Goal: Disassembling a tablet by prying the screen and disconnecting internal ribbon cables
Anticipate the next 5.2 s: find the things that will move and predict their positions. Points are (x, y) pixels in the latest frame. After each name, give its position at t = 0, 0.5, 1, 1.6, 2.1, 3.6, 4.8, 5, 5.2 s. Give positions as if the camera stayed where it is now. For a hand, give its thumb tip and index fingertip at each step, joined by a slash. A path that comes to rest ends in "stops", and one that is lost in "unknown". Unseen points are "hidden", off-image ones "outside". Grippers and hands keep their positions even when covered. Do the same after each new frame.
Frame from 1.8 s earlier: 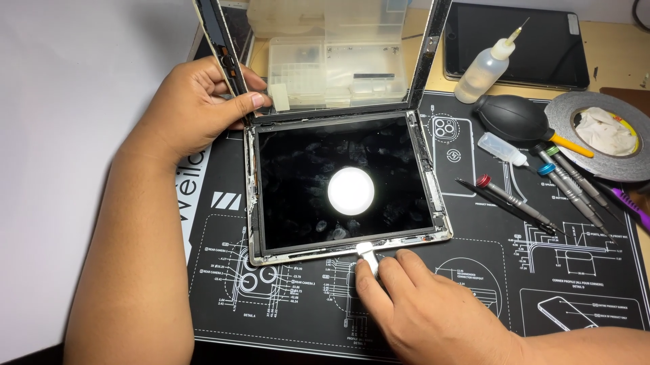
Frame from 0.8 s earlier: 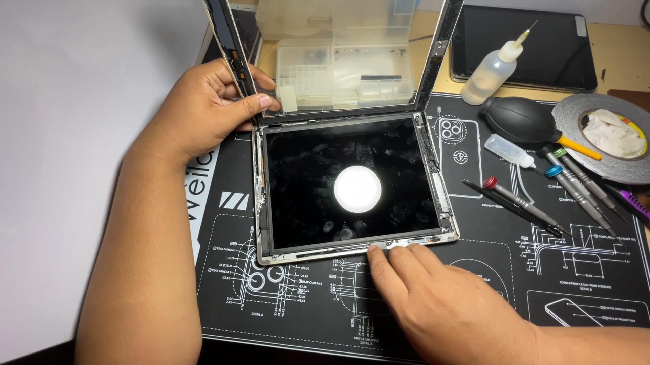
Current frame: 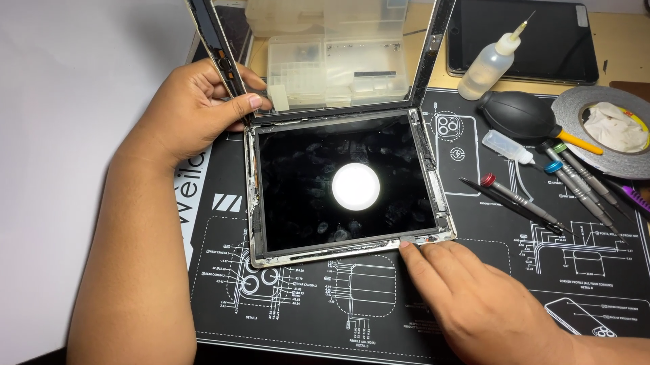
tablet LCD panel: (345, 182) (345, 182) (345, 182) (345, 182) (345, 182) (346, 182) (344, 172) (343, 169) (341, 162)
flat metal pry tool with black label: hidden (468, 208) (451, 232) (426, 263) (432, 254) (422, 275) (442, 260) (445, 257) (448, 241)
right hand: (447, 281)/(410, 247) (445, 224)/(443, 217) (430, 242)/(427, 237) (430, 264)/(429, 257) (435, 253)/(423, 240) (423, 255)/(434, 266) (425, 234)/(444, 240) (426, 225)/(446, 229) (424, 208)/(449, 216)

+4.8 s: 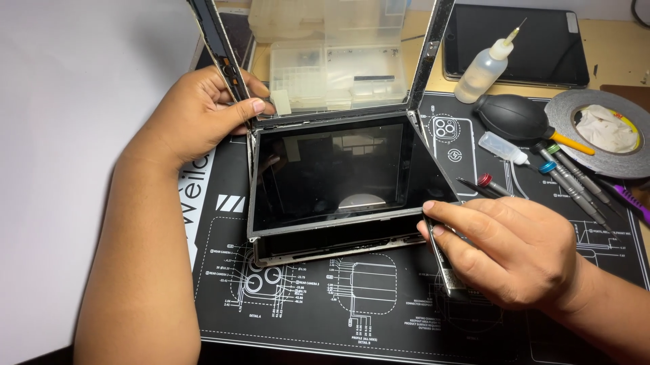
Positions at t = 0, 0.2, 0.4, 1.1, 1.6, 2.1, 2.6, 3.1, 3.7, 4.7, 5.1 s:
tablet front glass digitizer: (325, 49) (325, 48) (324, 46) (324, 42) (324, 37) (323, 31) (325, 24) (325, 37) (328, 48) stops
tablet LCD panel: (345, 172) (344, 170) (342, 163) (333, 116) (331, 96) (330, 88) (331, 83) (331, 75) (333, 67) stops
flat metal pry tool with black label: (441, 257) (444, 254) (446, 238) (430, 128) (408, 85) (395, 73) (388, 70) (387, 57) (406, 80) (452, 175) (450, 170)
left hand: (267, 107)/(265, 96) (267, 108)/(266, 98) (266, 108)/(265, 98) (266, 108)/(267, 98) (242, 116)/(274, 86) (243, 112)/(255, 101) (237, 117)/(254, 94) (268, 120)/(269, 107) (265, 113)/(271, 104) stops
right hand: (424, 232)/(443, 237) (425, 223)/(444, 226) (423, 206)/(447, 214) (419, 97)/(441, 111) (422, 66)/(427, 78) (416, 46)/(421, 61) (411, 36)/(419, 52) (416, 30)/(415, 39) (427, 59)/(434, 68) (459, 194)/(487, 200) (460, 192)/(482, 195)

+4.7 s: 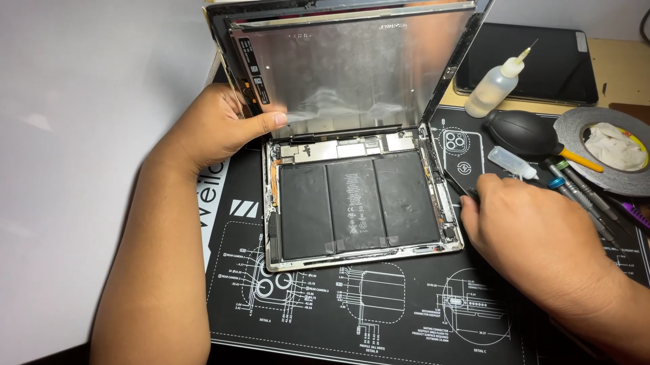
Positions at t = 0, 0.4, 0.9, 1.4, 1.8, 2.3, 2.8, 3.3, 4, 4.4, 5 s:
tablet front glass digitizer: (347, 60) (345, 59) (341, 59) (338, 60) (336, 60) (335, 61) (332, 59) (336, 57) (336, 58) (338, 58) (343, 57)
tablet LCD panel: (349, 76) (348, 76) (344, 76) (341, 76) (340, 76) (338, 76) (336, 74) (340, 73) (339, 74) (341, 73) (345, 72)
flat metal pry tool with black label: (462, 187) (461, 181) (454, 185) (466, 196) (466, 196) (466, 196) (466, 196) (466, 196) (467, 182) (477, 154) (392, 121)
right hand: (469, 205)/(497, 212) (470, 203)/(491, 207) (457, 188)/(477, 203) (390, 265)/(383, 255) (393, 264)/(382, 255) (391, 263)/(384, 254) (400, 262)/(384, 253) (484, 187)/(507, 193) (483, 210)/(497, 212) (475, 181)/(495, 181) (391, 135)/(397, 125)

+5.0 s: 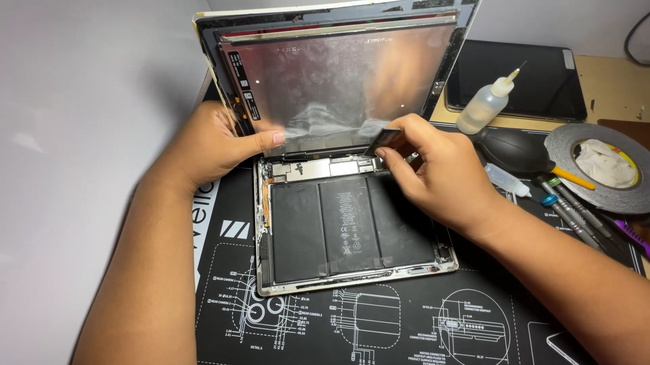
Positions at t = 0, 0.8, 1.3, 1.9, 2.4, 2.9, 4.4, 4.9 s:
flat metal pry tool with black label: (384, 142) (376, 155) (377, 154) (374, 186) (373, 191) (385, 161) (373, 189) (372, 192)
right hand: (384, 154)/(389, 143) (383, 163)/(380, 155) (382, 162)/(379, 156) (392, 198)/(392, 188) (392, 201)/(392, 193) (390, 169)/(383, 160) (386, 194)/(383, 184) (389, 195)/(385, 192)

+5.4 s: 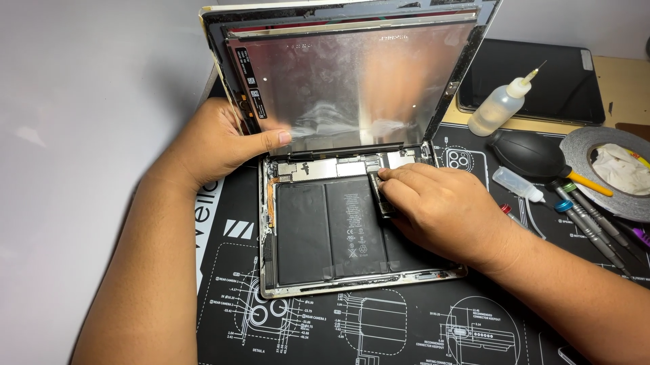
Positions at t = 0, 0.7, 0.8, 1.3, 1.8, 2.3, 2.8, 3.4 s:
flat metal pry tool with black label: (379, 195) (429, 144) (464, 142) (516, 118) (498, 115) (498, 113) (496, 113) (488, 119)
left hand: (287, 139)/(288, 131) (286, 139)/(286, 132) (285, 139)/(287, 132) (284, 139)/(288, 132) (289, 145)/(288, 138) (294, 150)/(292, 135) stops
right hand: (395, 201)/(395, 196) (434, 151)/(433, 147) (459, 152)/(453, 148) (466, 127)/(496, 126) (437, 121)/(484, 125) (436, 114)/(486, 124) (437, 112)/(484, 128) (438, 118)/(476, 137)

